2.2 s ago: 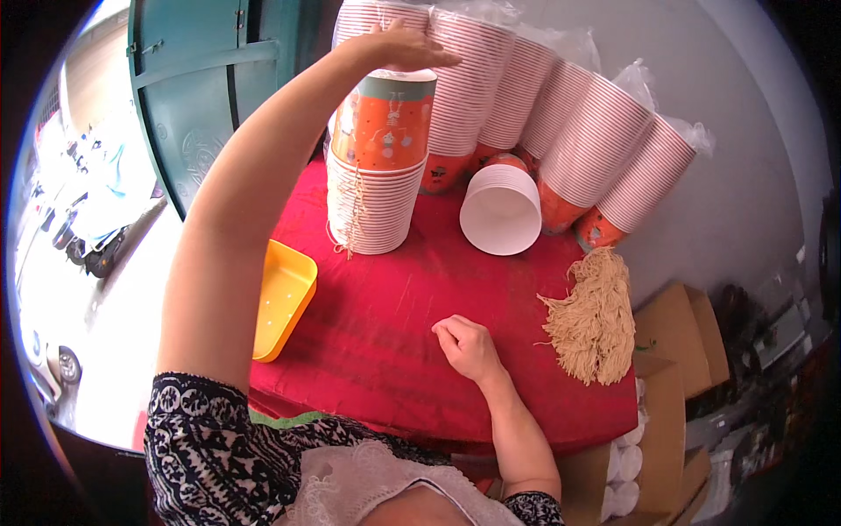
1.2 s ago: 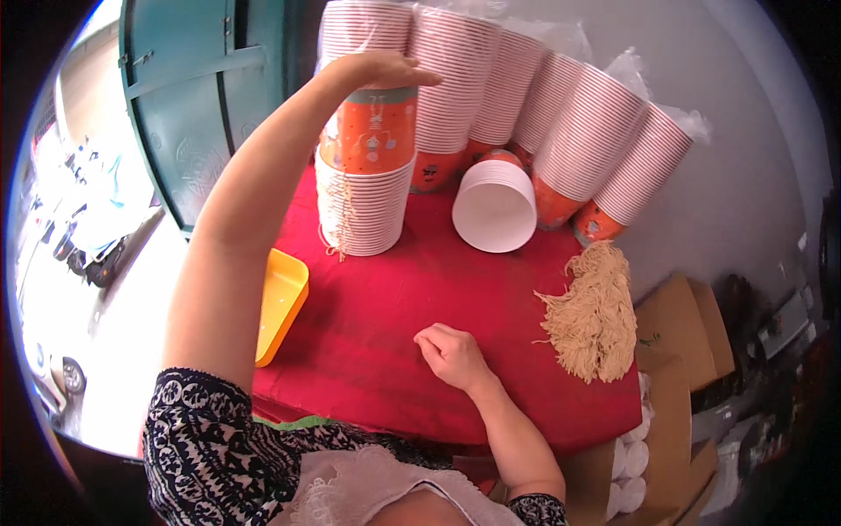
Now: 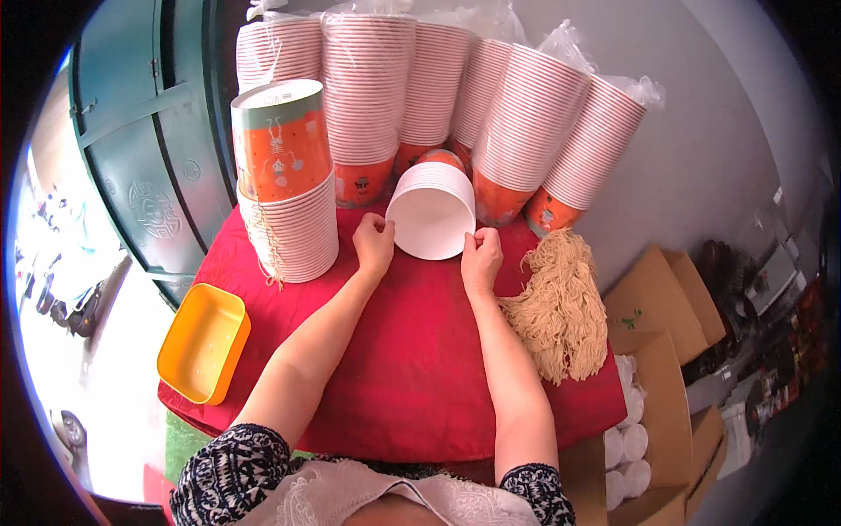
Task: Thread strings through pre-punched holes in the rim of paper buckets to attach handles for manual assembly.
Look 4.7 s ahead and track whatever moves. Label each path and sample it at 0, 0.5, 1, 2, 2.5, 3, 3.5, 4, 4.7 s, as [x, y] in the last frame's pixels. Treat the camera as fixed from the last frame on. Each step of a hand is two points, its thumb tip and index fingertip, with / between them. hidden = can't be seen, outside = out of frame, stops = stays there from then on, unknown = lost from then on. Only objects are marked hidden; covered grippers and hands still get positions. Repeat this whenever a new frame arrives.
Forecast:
orange paper bucket with white interior: [430, 220] [426, 233] [388, 278] [338, 327] stops
tan handle string: hidden hidden hidden hidden hidden [475, 360] [455, 387] [463, 383] [459, 381]
left hand: [391, 221]/[383, 225] [386, 231]/[388, 221] [351, 248]/[352, 213] [253, 301]/[259, 269] [258, 315]/[266, 282] [306, 382]/[314, 378] [375, 410]/[366, 407] [301, 369]/[305, 378] [301, 367]/[304, 377]
right hand: [467, 234]/[477, 237] [467, 250]/[466, 246] [468, 271]/[437, 289] [514, 337]/[511, 334] [505, 338]/[502, 337] [422, 381]/[428, 381] [387, 420]/[392, 414] [391, 383]/[398, 388] [386, 367]/[391, 371]

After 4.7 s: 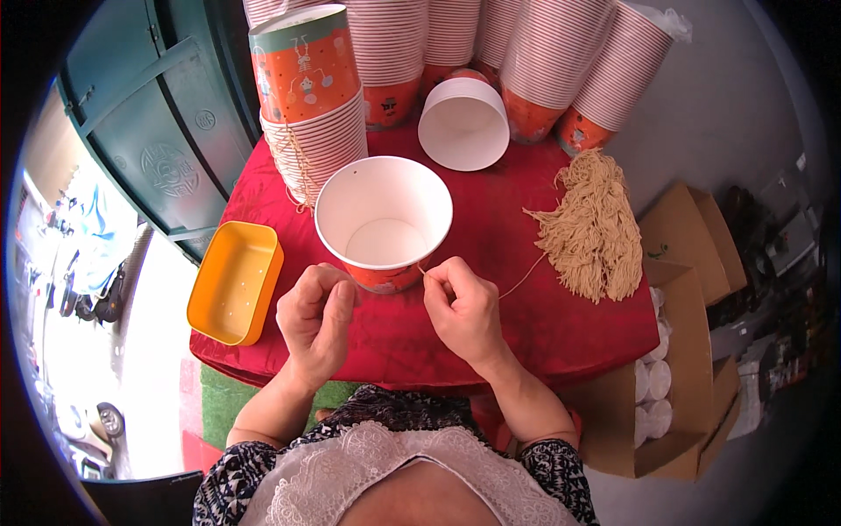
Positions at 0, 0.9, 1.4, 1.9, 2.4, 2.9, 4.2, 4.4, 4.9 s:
orange paper bucket with white interior: [384, 224] [384, 224] [384, 224] [384, 224] [384, 224] [384, 224] [374, 204] [376, 204] [386, 206]
tan handle string: [507, 292] [505, 284] [507, 285] [506, 285] [504, 284] [500, 286] [466, 292] [470, 295] [514, 280]
left hand: [345, 283]/[348, 294] [409, 296]/[414, 277] [393, 265]/[394, 258] [388, 253]/[388, 250] [389, 255]/[389, 250] [400, 253]/[427, 241] [408, 247]/[402, 246] [408, 254]/[403, 253] [415, 253]/[413, 255]
right hand: [431, 281]/[437, 284] [432, 294]/[436, 297] [435, 287]/[440, 295] [433, 277]/[438, 286] [432, 274]/[437, 283] [424, 266]/[431, 272] [424, 233]/[424, 251] [423, 239]/[426, 252] [429, 240]/[440, 247]

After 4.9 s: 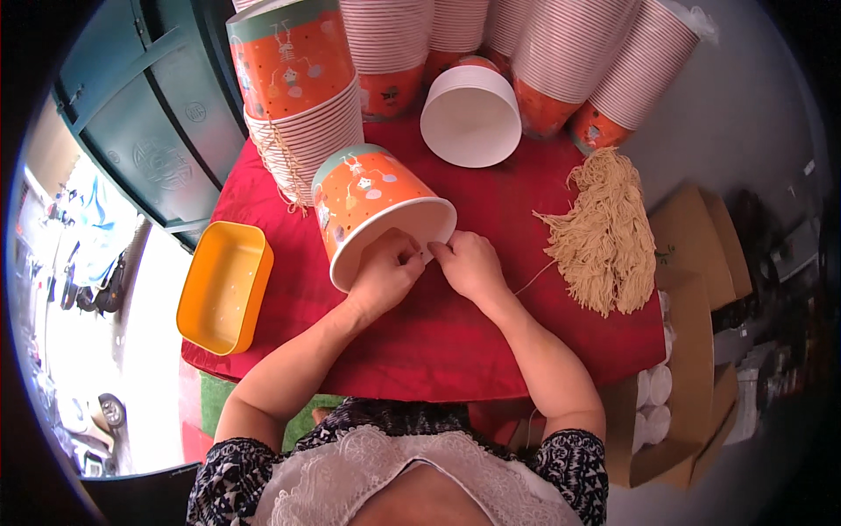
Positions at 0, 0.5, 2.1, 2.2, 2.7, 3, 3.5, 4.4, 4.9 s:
tan handle string: [520, 289] [519, 291] [457, 326] stops
right hand: [430, 244]/[442, 250] [434, 248]/[447, 256] [440, 253]/[436, 244] [438, 255]/[435, 245] [441, 256]/[440, 251] [437, 265]/[436, 258] [438, 247]/[429, 238] [438, 246]/[426, 232] [435, 256]/[434, 249]

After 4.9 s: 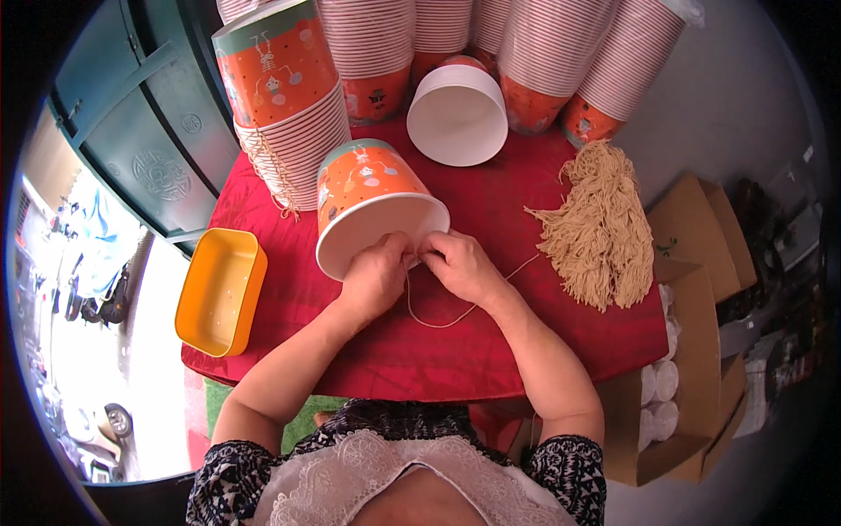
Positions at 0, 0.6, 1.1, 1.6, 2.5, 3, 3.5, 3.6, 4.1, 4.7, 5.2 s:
orange paper bucket with white interior: [378, 206] [371, 207] [374, 205] [375, 203] [365, 208] stops
tan handle string: [448, 325] [450, 323] [455, 315] [455, 312] [458, 312] [499, 282] [496, 286] stops
right hand: [426, 256]/[425, 248] [433, 277]/[434, 276] [430, 266]/[434, 266] [435, 263]/[433, 260] [437, 255]/[438, 253] [422, 251]/[424, 237] [421, 253]/[419, 235] [419, 255]/[416, 234] [423, 253]/[419, 243] [415, 249]/[418, 246] [417, 250]/[419, 248]

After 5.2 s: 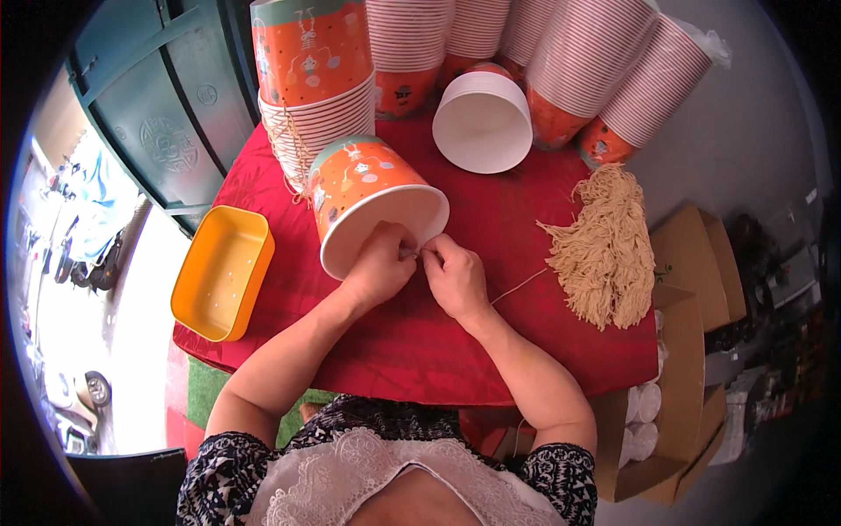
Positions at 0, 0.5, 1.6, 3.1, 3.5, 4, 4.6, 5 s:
orange paper bucket with white interior: [376, 204] [383, 201] [385, 200] [378, 200] [380, 200] [383, 199] [381, 227] [347, 256]
tan handle string: [499, 297] [499, 297] [460, 318] [457, 319] [455, 319] [457, 318] [477, 304] [528, 289]
left hand: [406, 251]/[408, 242] [410, 260]/[409, 258] [410, 256]/[409, 253] [408, 251]/[400, 252] [407, 249]/[402, 253] [405, 248]/[403, 250] [424, 337]/[424, 322] [391, 298]/[388, 220]
right hand: [427, 251]/[429, 249] [426, 253]/[432, 247] [428, 255]/[427, 253] [431, 262]/[432, 262] [433, 263]/[432, 263] [434, 260]/[441, 267] [456, 213]/[459, 209] [420, 249]/[414, 228]

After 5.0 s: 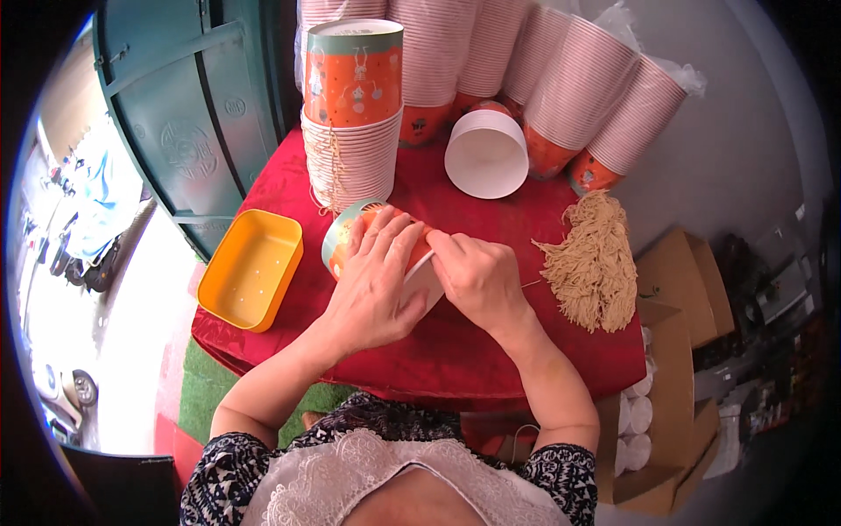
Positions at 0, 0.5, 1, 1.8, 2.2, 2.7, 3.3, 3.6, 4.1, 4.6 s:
orange paper bucket with white interior: [384, 252] [409, 252] [405, 245] stops
tan handle string: [528, 284] [464, 264] [464, 273] [488, 261] [483, 267] [448, 274] [439, 268] stops
left hand: [415, 291]/[420, 224] [365, 236]/[381, 192] [353, 228]/[367, 204] [390, 299]/[397, 288] [444, 321]/[449, 309] [431, 312]/[438, 308] [376, 267]/[376, 263] [373, 268]/[373, 264] [378, 266]/[379, 262] [407, 279]/[418, 276]
right hand: [440, 253]/[437, 234] [482, 291]/[484, 283] [476, 315]/[474, 322] [542, 289]/[525, 283] [529, 289]/[514, 280] [448, 322]/[445, 313] [441, 310]/[449, 319] [433, 306]/[439, 313] [431, 301]/[435, 308] [424, 294]/[436, 305]

